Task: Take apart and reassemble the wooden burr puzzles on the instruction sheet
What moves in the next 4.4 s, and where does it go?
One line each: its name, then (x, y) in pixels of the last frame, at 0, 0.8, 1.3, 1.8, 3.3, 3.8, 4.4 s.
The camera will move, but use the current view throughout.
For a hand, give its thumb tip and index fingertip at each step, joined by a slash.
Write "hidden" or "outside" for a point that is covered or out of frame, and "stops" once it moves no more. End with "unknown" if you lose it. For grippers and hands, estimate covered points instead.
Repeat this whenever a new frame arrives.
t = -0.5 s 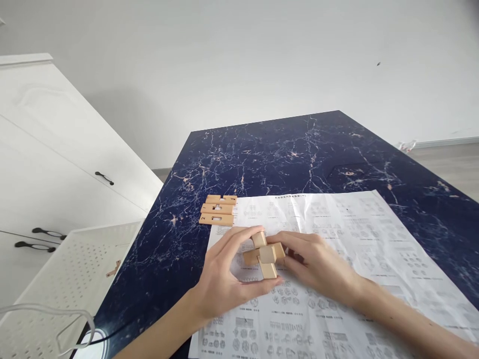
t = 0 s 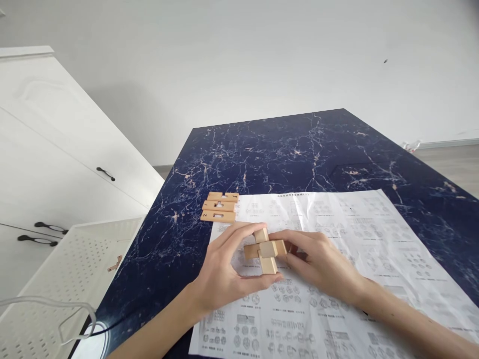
chunky notched wooden puzzle block: (266, 258) (268, 269) (269, 267) (251, 240) (210, 231) stops
chunky wooden puzzle block with thin neck: (260, 251) (259, 260) (277, 235) (277, 222) (261, 250) (265, 248) (264, 262)
chunky notched wooden puzzle block: (267, 249) (268, 253) (290, 236) (286, 223) (271, 249) (274, 250) (270, 238)
left hand: (283, 278)/(268, 229) (288, 292)/(275, 259) (281, 296)/(269, 239) (262, 252)/(252, 227) (266, 250)/(258, 265) (268, 242)/(260, 266) (269, 253)/(271, 275)
right hand: (278, 250)/(264, 246) (276, 276)/(254, 231) (278, 268)/(274, 215) (275, 249)/(277, 209) (274, 259)/(261, 231) (267, 272)/(262, 229) (269, 296)/(259, 232)

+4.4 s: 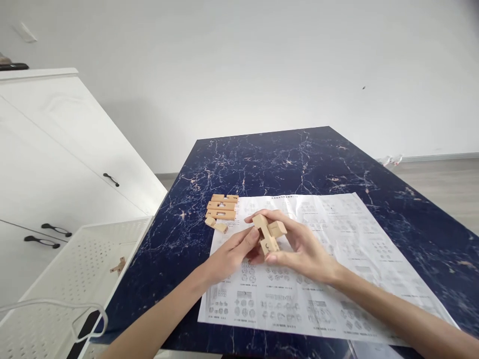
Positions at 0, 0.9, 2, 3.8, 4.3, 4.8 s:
chunky wooden puzzle block with thin neck: (259, 240) (207, 258) (206, 243) stops
chunky notched wooden puzzle block: (266, 235) (245, 242) (216, 227) (213, 221) stops
left hand: (262, 229)/(265, 251) (203, 255)/(196, 263) (194, 232)/(191, 250) unknown
right hand: (261, 258)/(255, 217) (235, 270)/(236, 234) (215, 258)/(213, 253) unknown

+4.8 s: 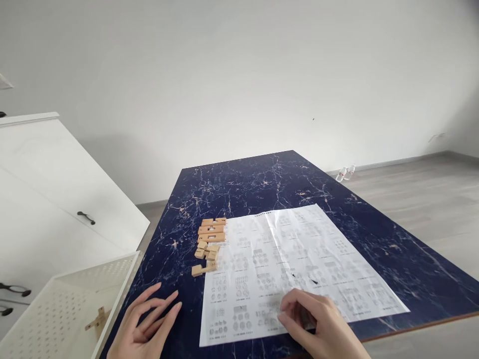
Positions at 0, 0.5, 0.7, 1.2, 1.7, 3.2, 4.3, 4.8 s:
flat wooden slat with plain slot: (211, 237) (211, 237) (211, 237) (211, 237) (211, 237) (216, 236) (230, 260) (257, 311)
flat wooden slat with cross-shaped slot: (211, 229) (211, 229) (211, 229) (211, 229) (211, 229) hidden (238, 255) (271, 312)
flat wooden slat with open notch: (214, 222) (214, 222) (214, 222) (214, 222) (214, 222) (226, 222) (250, 241) (283, 297)
left hand: (174, 304)/(160, 309) (181, 302)/(166, 304) (182, 303)/(167, 304) (178, 279)/(174, 276) (214, 223)/(214, 221) (255, 239)/(234, 216) (284, 276)/(267, 240) (279, 329)/(260, 275)
right hand: (280, 312)/(286, 322) (285, 314)/(288, 324) (285, 313)/(289, 323) (287, 312)/(290, 324) (288, 311)/(292, 325) (292, 310)/(294, 322) (292, 313)/(295, 321) (294, 296)/(295, 300)

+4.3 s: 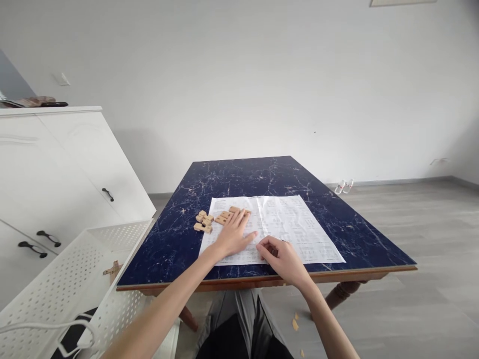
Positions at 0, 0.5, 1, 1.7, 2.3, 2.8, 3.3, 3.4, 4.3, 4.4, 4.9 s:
flat wooden slat with plain slot: (222, 220) (235, 250) (233, 251) (232, 247) (234, 251) (226, 257) (226, 256) (226, 256) (240, 263) (240, 263) (236, 266)
flat wooden slat with cross-shaped slot: (228, 215) (244, 245) stops
flat wooden slat with open notch: (239, 211) (254, 242) (252, 243) (258, 239) (251, 257) (243, 266) (243, 263) (242, 261) (231, 260) (231, 261) (229, 265)
left hand: (259, 233)/(252, 212) (248, 260)/(241, 229) (246, 258)/(232, 225) (246, 256)/(227, 225) (243, 262)/(226, 232) (223, 276)/(221, 239) (227, 271)/(222, 239) (229, 268)/(219, 239) (243, 280)/(233, 243) (242, 281)/(231, 243) (242, 289)/(225, 245)
right hand: (256, 245)/(259, 256) (260, 237)/(263, 246) (256, 247)/(262, 247) (267, 247)/(268, 249) (266, 256)/(258, 256) (259, 262)/(250, 262) (258, 260)/(251, 262) (258, 258)/(251, 260) (245, 263)/(238, 263) (245, 262)/(238, 264) (247, 264)/(236, 259)

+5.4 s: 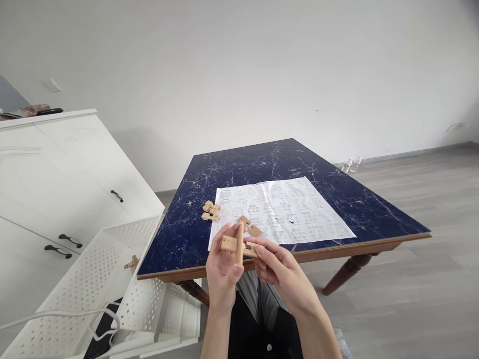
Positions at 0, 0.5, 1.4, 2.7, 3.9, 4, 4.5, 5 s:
flat wooden slat with plain slot: (239, 244) (238, 245) (244, 239) (228, 234) (229, 235) (228, 236) (220, 245) (216, 248)
flat wooden slat with cross-shaped slot: (250, 227) (250, 227) (250, 227) (250, 231) (253, 233) (254, 231) (233, 243) (229, 250)
flat wooden slat with open notch: (238, 245) (237, 246) (244, 242) (231, 241) (225, 248) (224, 248) (220, 257) (215, 262)
left hand: (238, 265)/(231, 226) (234, 268)/(229, 226) (236, 232)/(242, 234) (227, 226)/(230, 230) (223, 226)/(223, 238) (223, 226)/(222, 239) (224, 231)/(225, 241) (221, 230)/(218, 245)
right hand: (258, 245)/(244, 245) (257, 245)/(243, 242) (258, 242)/(251, 233) (255, 240)/(258, 231) (260, 241)/(261, 236) (261, 241)/(264, 235) (239, 250)/(240, 245) (238, 251)/(236, 247)

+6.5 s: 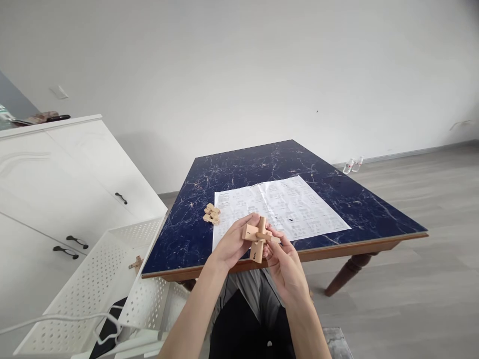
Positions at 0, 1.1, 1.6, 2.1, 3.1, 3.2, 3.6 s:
flat wooden slat with plain slot: (259, 242) (256, 234) (294, 182) (299, 183) stops
flat wooden slat with cross-shaped slot: (260, 235) (255, 232) (294, 183) (299, 183) stops
flat wooden slat with open notch: (260, 235) (256, 233) (294, 183) (299, 183) stops
left hand: (262, 215)/(268, 228) (248, 221)/(254, 229) (242, 230)/(244, 237) (241, 230)/(243, 238) (211, 228)/(211, 227) (213, 227)/(206, 218) (220, 221)/(203, 204)
right hand: (268, 237)/(269, 233) (273, 233)/(274, 232) (299, 178)/(306, 180) (304, 190)/(312, 184) (294, 211)/(296, 212) stops

